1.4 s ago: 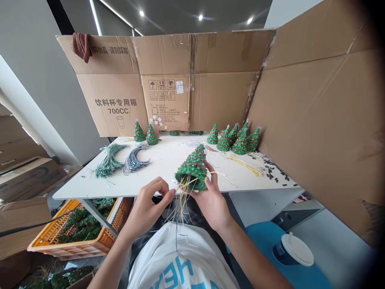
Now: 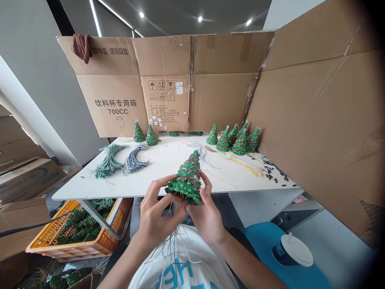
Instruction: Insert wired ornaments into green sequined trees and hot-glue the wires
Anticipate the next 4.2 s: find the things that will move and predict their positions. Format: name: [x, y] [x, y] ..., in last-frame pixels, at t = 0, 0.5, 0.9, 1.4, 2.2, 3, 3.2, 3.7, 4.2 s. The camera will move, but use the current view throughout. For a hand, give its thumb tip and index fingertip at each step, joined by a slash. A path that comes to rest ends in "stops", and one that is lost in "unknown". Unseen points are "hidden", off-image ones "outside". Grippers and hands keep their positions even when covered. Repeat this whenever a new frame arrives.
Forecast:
green sequined tree with wires: [188, 179] [184, 182] [183, 182] [182, 183] [183, 184] [184, 185] [186, 183] [183, 178] [144, 164]
left hand: [181, 198]/[183, 200] [180, 197]/[182, 205] [179, 197]/[181, 202] [177, 200]/[180, 204] [177, 200]/[180, 207] [178, 201]/[183, 203] [179, 202]/[182, 202] [179, 195]/[180, 194] [120, 168]/[136, 165]
right hand: [201, 184]/[199, 172] [196, 188]/[195, 174] [196, 184]/[193, 168] [193, 187]/[194, 168] [194, 191]/[195, 170] [196, 194]/[197, 169] [194, 192]/[199, 169] [195, 188]/[197, 166] [178, 185]/[181, 182]

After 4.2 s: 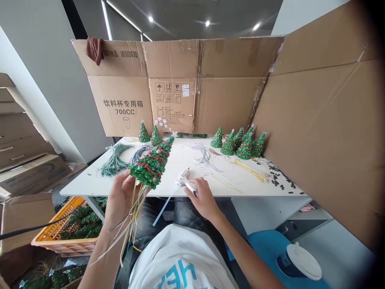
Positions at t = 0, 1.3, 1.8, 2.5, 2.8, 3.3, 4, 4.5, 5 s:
green sequined tree with wires: [153, 164] [155, 163] [161, 167] [158, 169] [156, 167] stops
left hand: [130, 167]/[144, 165] [159, 180]/[150, 180] [163, 187]/[156, 183] [161, 187]/[154, 185] [158, 186]/[152, 184] [159, 186]/[153, 183] [158, 186]/[153, 183] [159, 186]/[153, 184] [158, 182]/[150, 180]
right hand: [184, 187]/[186, 183] [187, 193]/[180, 191] [184, 195]/[181, 198] [184, 194]/[183, 196] [184, 193]/[182, 196] [183, 194]/[184, 198] [183, 194]/[182, 197] [183, 194]/[181, 197] [185, 190]/[182, 191]

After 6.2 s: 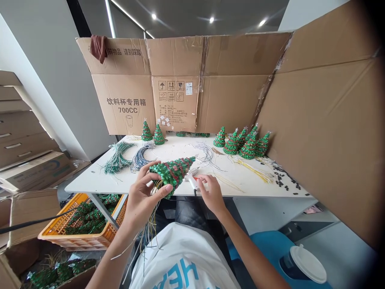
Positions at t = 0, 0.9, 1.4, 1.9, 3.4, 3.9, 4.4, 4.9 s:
green sequined tree with wires: [173, 173] [199, 189] [198, 189] [199, 190] [196, 186] stops
left hand: [170, 185]/[163, 184] [190, 212]/[192, 207] [188, 203]/[191, 208] [189, 204]/[193, 208] [190, 195]/[192, 202] [190, 194]/[193, 200] [188, 190]/[189, 194] [188, 192]/[190, 197]
right hand: [196, 179]/[196, 178] [203, 202]/[197, 180] [201, 204]/[194, 181] [200, 205]/[194, 182] [198, 197]/[194, 179] [197, 196]/[195, 184] [194, 192]/[193, 184] [195, 193]/[193, 184]

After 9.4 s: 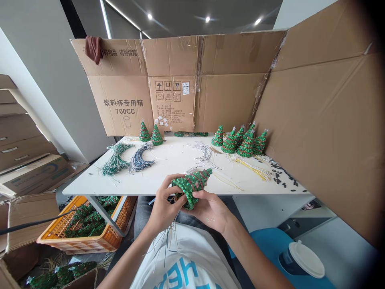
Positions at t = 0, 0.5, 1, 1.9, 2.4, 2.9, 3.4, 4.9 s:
green sequined tree with wires: [191, 185] [191, 185] [191, 185] [193, 183] [198, 179] [201, 179] [201, 180] [186, 179]
left hand: [186, 193]/[188, 199] [186, 193]/[188, 199] [187, 193]/[189, 199] [185, 192]/[188, 198] [180, 187]/[178, 188] [181, 193]/[186, 193] [186, 193]/[190, 183] [181, 200]/[177, 165]
right hand: [192, 194]/[191, 185] [192, 194]/[191, 185] [192, 194]/[190, 185] [195, 192]/[191, 179] [195, 188]/[199, 166] [194, 193]/[205, 164] [192, 194]/[204, 164] [191, 173]/[168, 180]

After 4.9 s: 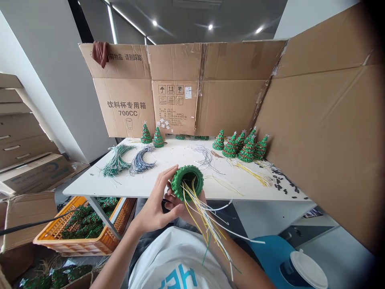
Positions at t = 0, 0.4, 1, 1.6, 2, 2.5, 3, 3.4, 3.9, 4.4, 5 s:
green sequined tree with wires: [187, 183] [168, 180] [156, 181] [149, 178] [150, 180] [155, 183] stops
white hot glue gun: hidden [190, 182] [188, 182] [202, 171] [191, 179] [176, 188] [173, 191] stops
left hand: [182, 204]/[179, 168] [170, 193]/[162, 167] [158, 190]/[156, 166] [147, 189]/[149, 165] [146, 188]/[152, 168] [150, 190]/[159, 171] stops
right hand: [193, 177]/[169, 183] [174, 177]/[161, 183] [186, 183]/[190, 179] [195, 176]/[195, 174] [188, 183]/[183, 185] [176, 195]/[177, 200] [174, 197]/[177, 202] stops

